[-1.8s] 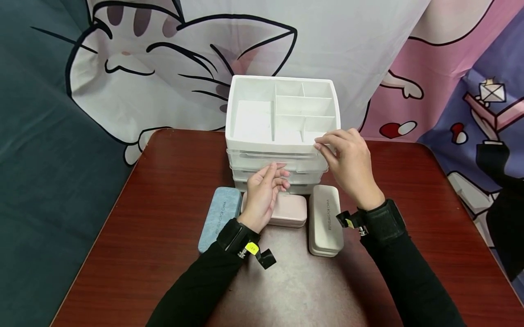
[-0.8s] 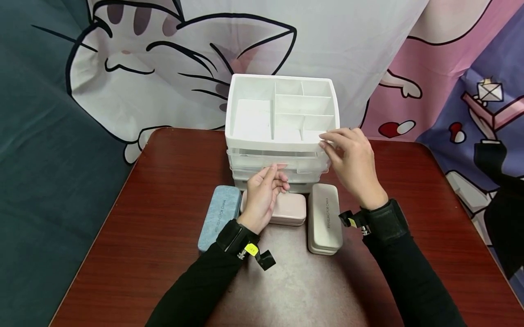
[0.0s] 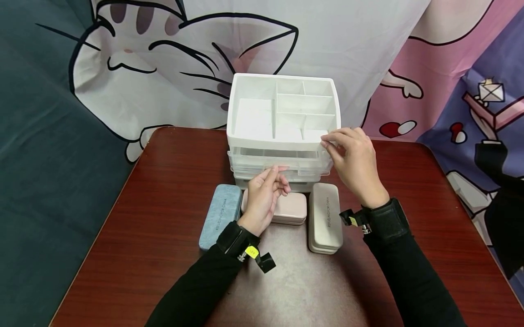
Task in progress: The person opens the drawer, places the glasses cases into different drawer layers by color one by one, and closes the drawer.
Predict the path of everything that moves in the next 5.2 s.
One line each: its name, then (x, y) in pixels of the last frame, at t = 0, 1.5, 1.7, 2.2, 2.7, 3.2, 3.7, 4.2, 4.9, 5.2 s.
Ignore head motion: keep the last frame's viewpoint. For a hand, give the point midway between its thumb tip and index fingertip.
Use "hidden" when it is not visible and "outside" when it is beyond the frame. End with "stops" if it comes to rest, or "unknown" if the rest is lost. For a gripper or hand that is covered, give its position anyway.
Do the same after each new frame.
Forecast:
clear plastic drawer: (279, 162) (280, 166) (281, 167) (281, 168) (281, 172) (282, 172) stops
left hand: (276, 166) (277, 173) (278, 174) (277, 178) (277, 183) (277, 186) (277, 186) (277, 189) stops

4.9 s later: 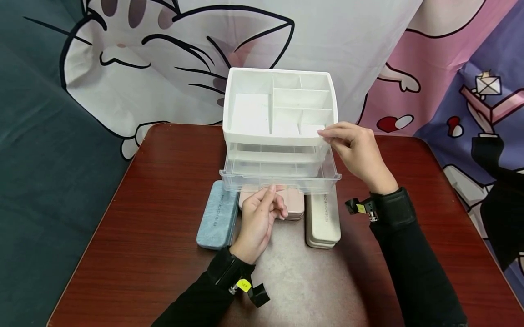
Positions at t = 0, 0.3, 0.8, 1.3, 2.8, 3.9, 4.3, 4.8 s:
clear plastic drawer: (279, 172) (279, 172) (279, 174) (279, 176) (280, 181) stops
left hand: (274, 187) (274, 188) (274, 190) (273, 196) (274, 205) (274, 209) stops

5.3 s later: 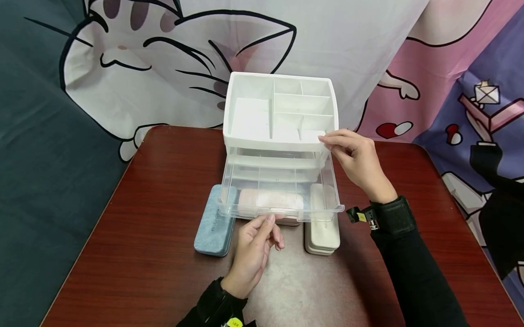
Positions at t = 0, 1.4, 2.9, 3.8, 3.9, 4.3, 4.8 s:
pink glasses case: (271, 203) (271, 203) (271, 202) (274, 220) (273, 225) (274, 240) (279, 252)
left hand: (273, 217) (225, 221) (269, 225) (273, 231) (274, 230) (277, 243) (283, 258)

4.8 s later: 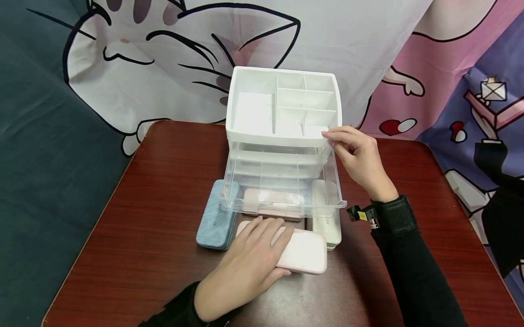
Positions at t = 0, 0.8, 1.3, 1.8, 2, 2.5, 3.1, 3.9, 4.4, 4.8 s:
pink glasses case: (281, 247) (280, 219) (274, 191) (277, 170) (280, 167) (282, 166) (280, 171) (282, 168) (283, 162) (283, 159)
left hand: (285, 253) (285, 225) (278, 197) (281, 177) (281, 175) (287, 172) (286, 175) (282, 169) (283, 164) (282, 159)

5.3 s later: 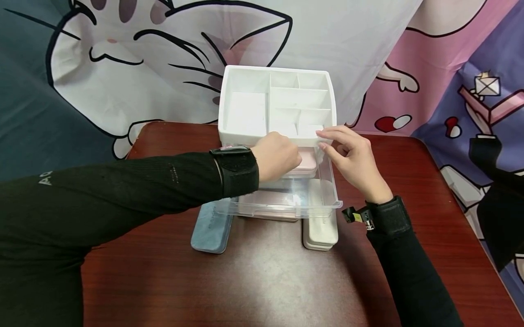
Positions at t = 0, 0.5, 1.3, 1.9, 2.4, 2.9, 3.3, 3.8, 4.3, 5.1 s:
left hand: (278, 159) (278, 159) (277, 159) (280, 172) (282, 184) (284, 190) (290, 203) (293, 227) (287, 241) (280, 246)

